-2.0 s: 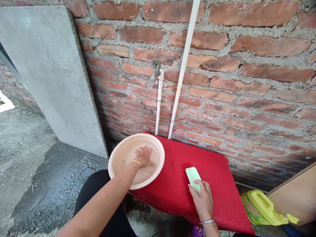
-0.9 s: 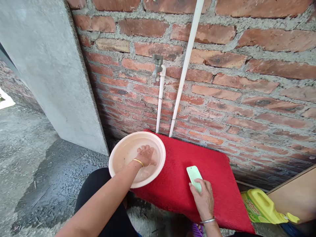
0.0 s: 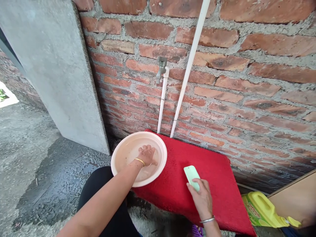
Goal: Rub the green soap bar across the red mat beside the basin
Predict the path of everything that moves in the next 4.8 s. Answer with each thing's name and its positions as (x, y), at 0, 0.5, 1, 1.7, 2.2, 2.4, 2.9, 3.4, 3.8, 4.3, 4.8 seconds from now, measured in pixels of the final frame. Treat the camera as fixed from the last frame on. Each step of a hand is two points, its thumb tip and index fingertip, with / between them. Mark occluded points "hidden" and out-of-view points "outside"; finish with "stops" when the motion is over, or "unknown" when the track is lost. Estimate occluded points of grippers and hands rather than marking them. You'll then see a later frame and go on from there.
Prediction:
light green soap bar: (193, 178) (206, 180) (197, 177) (196, 177) (183, 177) (194, 177) (190, 177) (190, 177) (190, 177) (197, 177) (198, 177)
right hand: (190, 182)/(192, 182) (200, 181)/(203, 182) (193, 180)/(195, 179) (192, 181)/(193, 180) (181, 183)/(182, 181) (189, 182)/(190, 180) (186, 183)/(188, 181) (186, 182)/(188, 181) (186, 181)/(188, 180) (192, 180)/(195, 180) (193, 180)/(196, 180)

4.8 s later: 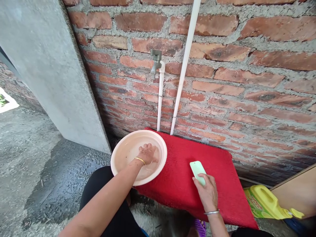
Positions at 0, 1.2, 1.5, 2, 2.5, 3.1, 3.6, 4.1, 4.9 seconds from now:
light green soap bar: (199, 173) (183, 172) (200, 173) (190, 173) (183, 174) (187, 173) (195, 173) (193, 173) (187, 173)
right hand: (195, 176)/(197, 176) (181, 178)/(182, 176) (195, 177)/(197, 176) (186, 178)/(188, 177) (181, 180)/(183, 178) (185, 179)/(186, 178) (190, 178)/(192, 177) (189, 179)/(190, 178) (184, 180)/(185, 178)

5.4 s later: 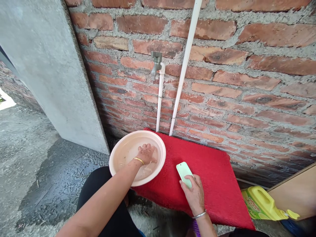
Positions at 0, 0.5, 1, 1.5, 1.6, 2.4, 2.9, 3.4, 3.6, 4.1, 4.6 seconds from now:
light green soap bar: (186, 174) (185, 174) (185, 174) (185, 175) (187, 174) (194, 174) (195, 174) (183, 173) (191, 173) (186, 173) (181, 173)
right hand: (182, 181)/(184, 179) (182, 181)/(184, 179) (182, 181)/(184, 179) (182, 181)/(184, 179) (183, 180)/(185, 179) (190, 178)/(192, 177) (190, 177)/(193, 176) (179, 179)/(181, 177) (186, 178)/(188, 177) (181, 178)/(183, 177) (178, 180)/(179, 177)

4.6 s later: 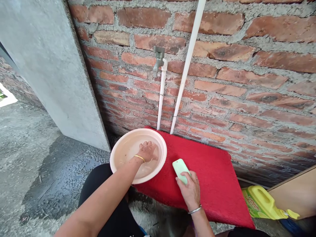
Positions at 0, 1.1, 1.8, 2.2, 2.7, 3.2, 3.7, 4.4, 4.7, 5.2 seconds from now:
light green soap bar: (182, 171) (176, 174) (178, 173) (174, 175) (173, 175) (173, 175) (173, 175) (173, 175) (174, 175) (176, 173)
right hand: (178, 178)/(180, 175) (172, 181)/(173, 178) (174, 180)/(176, 178) (171, 182)/(173, 179) (171, 182)/(172, 179) (171, 182)/(172, 179) (170, 182)/(172, 179) (171, 182)/(172, 179) (171, 182)/(173, 180) (174, 180)/(176, 177)

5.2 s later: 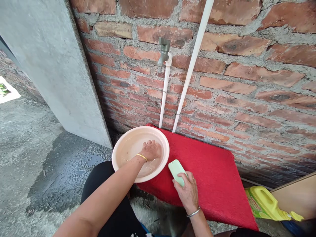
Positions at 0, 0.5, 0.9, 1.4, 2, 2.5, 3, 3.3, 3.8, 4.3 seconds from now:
light green soap bar: (178, 172) (177, 174) (182, 172) (183, 173) (182, 172) (200, 172) (177, 172) (207, 173) (180, 171) (191, 172)
right hand: (176, 179)/(178, 176) (175, 181)/(176, 178) (180, 178)/(181, 175) (179, 178)/(181, 175) (179, 178)/(181, 175) (195, 176)/(198, 174) (175, 177)/(177, 175) (200, 174)/(204, 174) (177, 176)/(179, 174) (188, 175)/(190, 175)

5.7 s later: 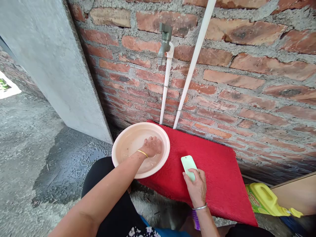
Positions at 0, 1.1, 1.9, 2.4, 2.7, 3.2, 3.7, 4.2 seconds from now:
light green soap bar: (190, 168) (190, 168) (190, 168) (190, 168) (190, 169) (199, 170) (189, 168) (213, 173)
right hand: (185, 172)/(188, 171) (185, 172)/(188, 171) (185, 172)/(188, 171) (185, 173)/(188, 171) (185, 173)/(188, 171) (194, 175)/(198, 173) (185, 173)/(188, 172) (208, 175)/(211, 175)

